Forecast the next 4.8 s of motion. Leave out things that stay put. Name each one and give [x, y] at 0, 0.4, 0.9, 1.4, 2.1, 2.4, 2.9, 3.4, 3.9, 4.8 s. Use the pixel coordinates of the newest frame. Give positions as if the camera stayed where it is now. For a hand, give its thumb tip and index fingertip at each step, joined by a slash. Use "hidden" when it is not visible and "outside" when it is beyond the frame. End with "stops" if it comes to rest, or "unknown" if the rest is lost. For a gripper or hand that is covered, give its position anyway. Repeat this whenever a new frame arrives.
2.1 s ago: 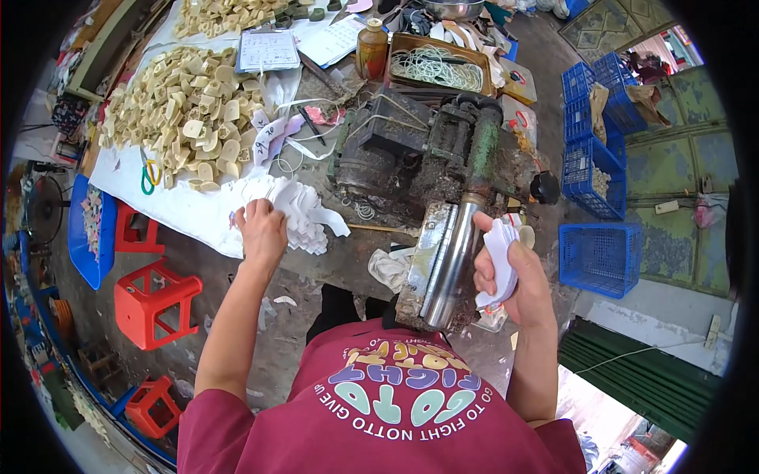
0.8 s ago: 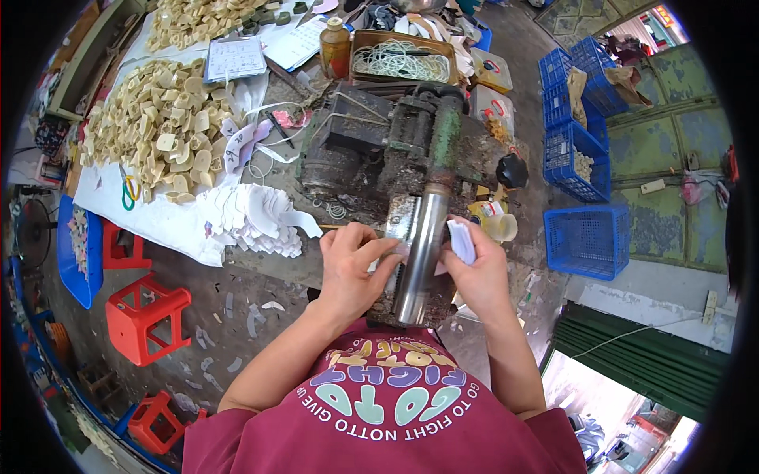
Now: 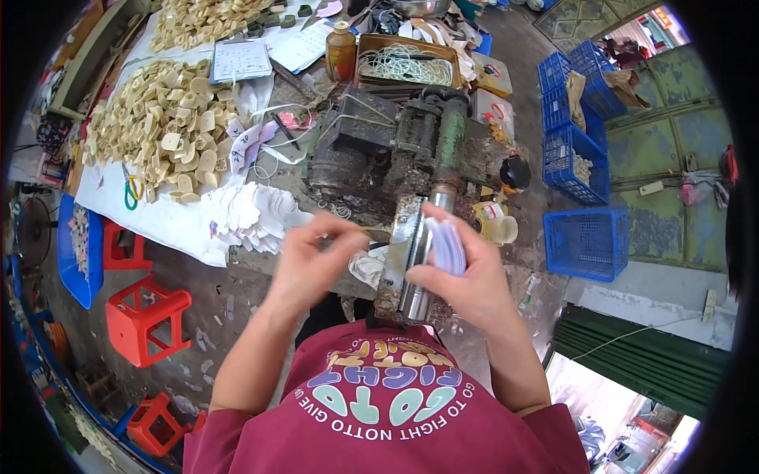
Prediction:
stack of white curved fabric pieces: [447, 246] [464, 273] [437, 252] [424, 251] [343, 256] [341, 263] [349, 260] [331, 273] [336, 211] [434, 260]
left hand: [352, 246]/[351, 236] [443, 284]/[445, 287] [387, 245]/[406, 236] [390, 250]/[400, 229] [334, 282]/[332, 246] [336, 295]/[330, 254] [344, 289]/[337, 247] [309, 238]/[328, 220] [308, 170]/[328, 155] [418, 272]/[414, 262]
right hand: [414, 273]/[428, 214] [433, 313]/[431, 234] [448, 304]/[491, 204] [447, 250]/[427, 213] [350, 269]/[349, 273] [349, 274]/[348, 277] [356, 270]/[356, 275] [360, 292]/[360, 293] [492, 398]/[494, 380] [390, 284]/[397, 257]

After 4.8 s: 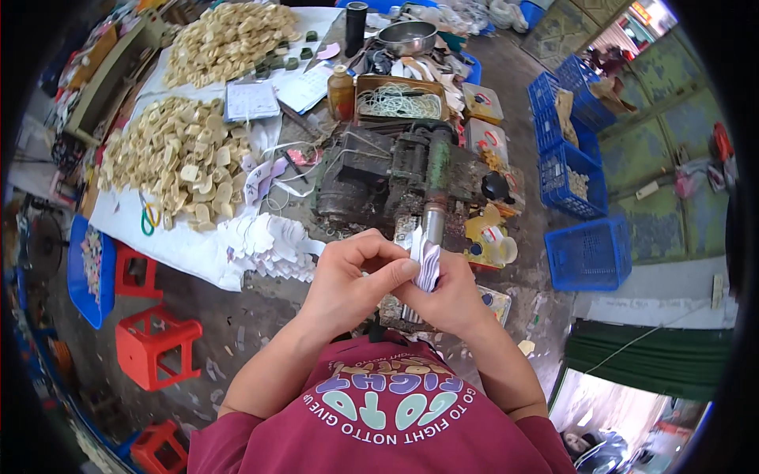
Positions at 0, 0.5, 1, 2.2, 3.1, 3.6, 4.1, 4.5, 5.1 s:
stack of white curved fabric pieces: [426, 262] [499, 254] [480, 244] [436, 265] [487, 257] [479, 258] [432, 255] [435, 272] [498, 256]
pink and white curved fabric piece: hidden [442, 264] [404, 259] hidden hidden hidden hidden hidden hidden
pink and white curved fabric piece: hidden hidden hidden hidden [455, 270] [273, 219] hidden hidden hidden
left hand: [412, 270]/[409, 264] [423, 270]/[425, 267] [394, 265]/[391, 254] [424, 269]/[425, 271] [397, 268]/[396, 255] [262, 228]/[261, 226] [357, 264]/[354, 255] [427, 273]/[425, 273] [437, 281]/[441, 276]
right hand: [390, 286]/[396, 264] [473, 250]/[470, 242] [456, 250]/[458, 239] [402, 301]/[404, 232] [468, 265]/[471, 238] [472, 241]/[463, 225] [403, 279]/[409, 227] [401, 314]/[407, 234] [469, 266]/[473, 230]

